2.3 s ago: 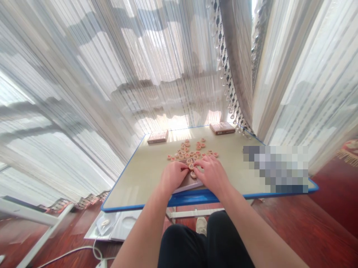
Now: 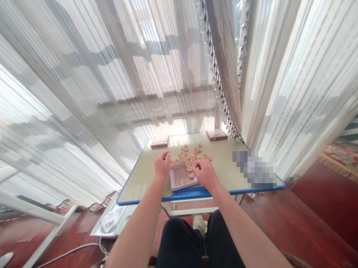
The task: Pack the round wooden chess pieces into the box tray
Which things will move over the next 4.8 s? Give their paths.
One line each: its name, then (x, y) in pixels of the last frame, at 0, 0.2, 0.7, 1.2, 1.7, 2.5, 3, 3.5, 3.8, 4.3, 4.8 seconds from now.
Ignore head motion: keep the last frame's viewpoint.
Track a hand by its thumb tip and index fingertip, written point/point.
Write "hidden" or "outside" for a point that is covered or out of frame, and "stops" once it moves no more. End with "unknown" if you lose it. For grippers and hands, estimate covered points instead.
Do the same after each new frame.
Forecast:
left hand: (168, 155)/(169, 155) (167, 158)/(168, 158) (170, 160)/(171, 163) (172, 160)/(173, 163) (173, 163)/(175, 164) (173, 168)/(177, 166) (172, 166)/(177, 164) (171, 165)/(176, 164) (172, 165)/(176, 164) (173, 167)/(178, 166) (175, 157)/(177, 161)
right hand: (194, 167)/(196, 170) (195, 169)/(196, 167) (202, 167)/(199, 165) (193, 156)/(190, 158) (192, 157)/(190, 156) (218, 164)/(217, 162) (219, 163)/(218, 161) (213, 162)/(211, 162) (212, 164)/(209, 162) stops

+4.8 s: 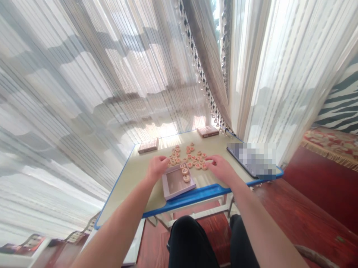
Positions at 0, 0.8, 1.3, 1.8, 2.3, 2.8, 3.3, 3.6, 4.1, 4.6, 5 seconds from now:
left hand: (167, 160)/(169, 163) (170, 154)/(171, 158) (174, 162)/(175, 164) (173, 163)/(175, 165) (174, 162)/(173, 166) (173, 162)/(173, 165) (177, 174)/(179, 153) (179, 174)/(182, 154) (178, 173)/(181, 156) (181, 174)/(183, 158) (177, 168)/(180, 154)
right hand: (208, 163)/(205, 161) (200, 149)/(204, 148) (198, 151)/(201, 151) (198, 153)/(199, 153) (200, 152)/(199, 152) (186, 162)/(184, 158) (189, 169)/(187, 167) (189, 165)/(188, 162) (185, 171)/(182, 168) stops

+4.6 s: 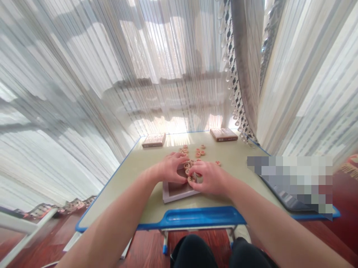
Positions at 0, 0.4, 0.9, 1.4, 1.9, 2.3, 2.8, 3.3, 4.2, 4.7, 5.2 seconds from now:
round wooden chess piece: hidden hidden hidden hidden hidden hidden hidden hidden (175, 161) (187, 158) (190, 161)
left hand: (185, 181)/(190, 162) (182, 173)/(187, 156) (180, 171)/(188, 158) (174, 166)/(174, 166) (173, 166)/(174, 166) (172, 164)/(176, 167) (166, 158)/(176, 155) (167, 153)/(174, 147) (178, 163)/(178, 162) (187, 160)/(187, 153) (191, 165)/(190, 152)
right hand: (191, 182)/(189, 178) (193, 182)/(189, 176) (193, 181)/(191, 178) (193, 180)/(191, 174) (194, 181)/(191, 181) (197, 180)/(193, 174) (193, 168)/(190, 164) (198, 201)/(188, 159) (194, 198)/(187, 163) (195, 162)/(192, 156) (193, 166)/(192, 161)

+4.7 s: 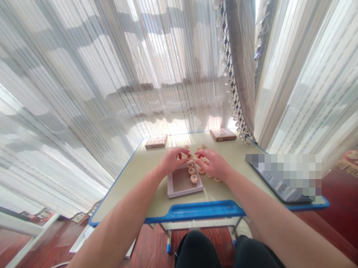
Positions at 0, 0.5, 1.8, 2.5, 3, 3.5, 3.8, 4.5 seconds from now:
round wooden chess piece with black character: (194, 179) (194, 179) (194, 189) hidden hidden hidden hidden hidden
left hand: (189, 159)/(189, 153) (193, 164)/(192, 151) (172, 174)/(171, 168) (171, 174)/(171, 168) (168, 170)/(169, 169) (169, 172)/(170, 170) stops
right hand: (196, 161)/(194, 155) (195, 164)/(194, 160) (185, 190)/(184, 186) (179, 191)/(179, 188) (181, 189)/(180, 190) (182, 200)/(178, 193) (181, 200)/(181, 194) (184, 201)/(186, 196)

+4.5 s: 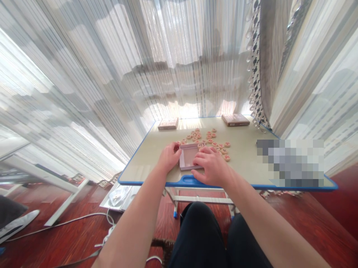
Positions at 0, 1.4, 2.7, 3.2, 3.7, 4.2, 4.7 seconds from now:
right hand: (193, 172)/(194, 168) (204, 169)/(200, 167) (205, 167)/(201, 167) (205, 166)/(203, 167) (207, 162)/(203, 161) stops

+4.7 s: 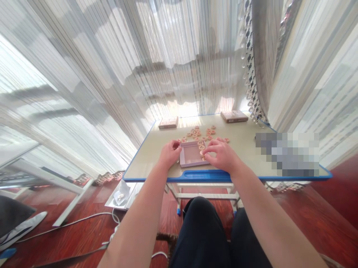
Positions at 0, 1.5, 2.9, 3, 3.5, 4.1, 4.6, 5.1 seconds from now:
left hand: (179, 149)/(180, 145) (179, 149)/(181, 146) (186, 121)/(190, 121) (188, 125)/(190, 124) (197, 131)/(197, 127) (189, 130)/(192, 128) (185, 129)/(190, 129) (188, 129)/(191, 123)
right hand: (206, 154)/(202, 155) (221, 144)/(218, 140) (222, 140)/(219, 136) (221, 142)/(217, 138) (215, 143)/(211, 144) (213, 144)/(209, 143) (211, 141)/(209, 141) (204, 144)/(200, 143)

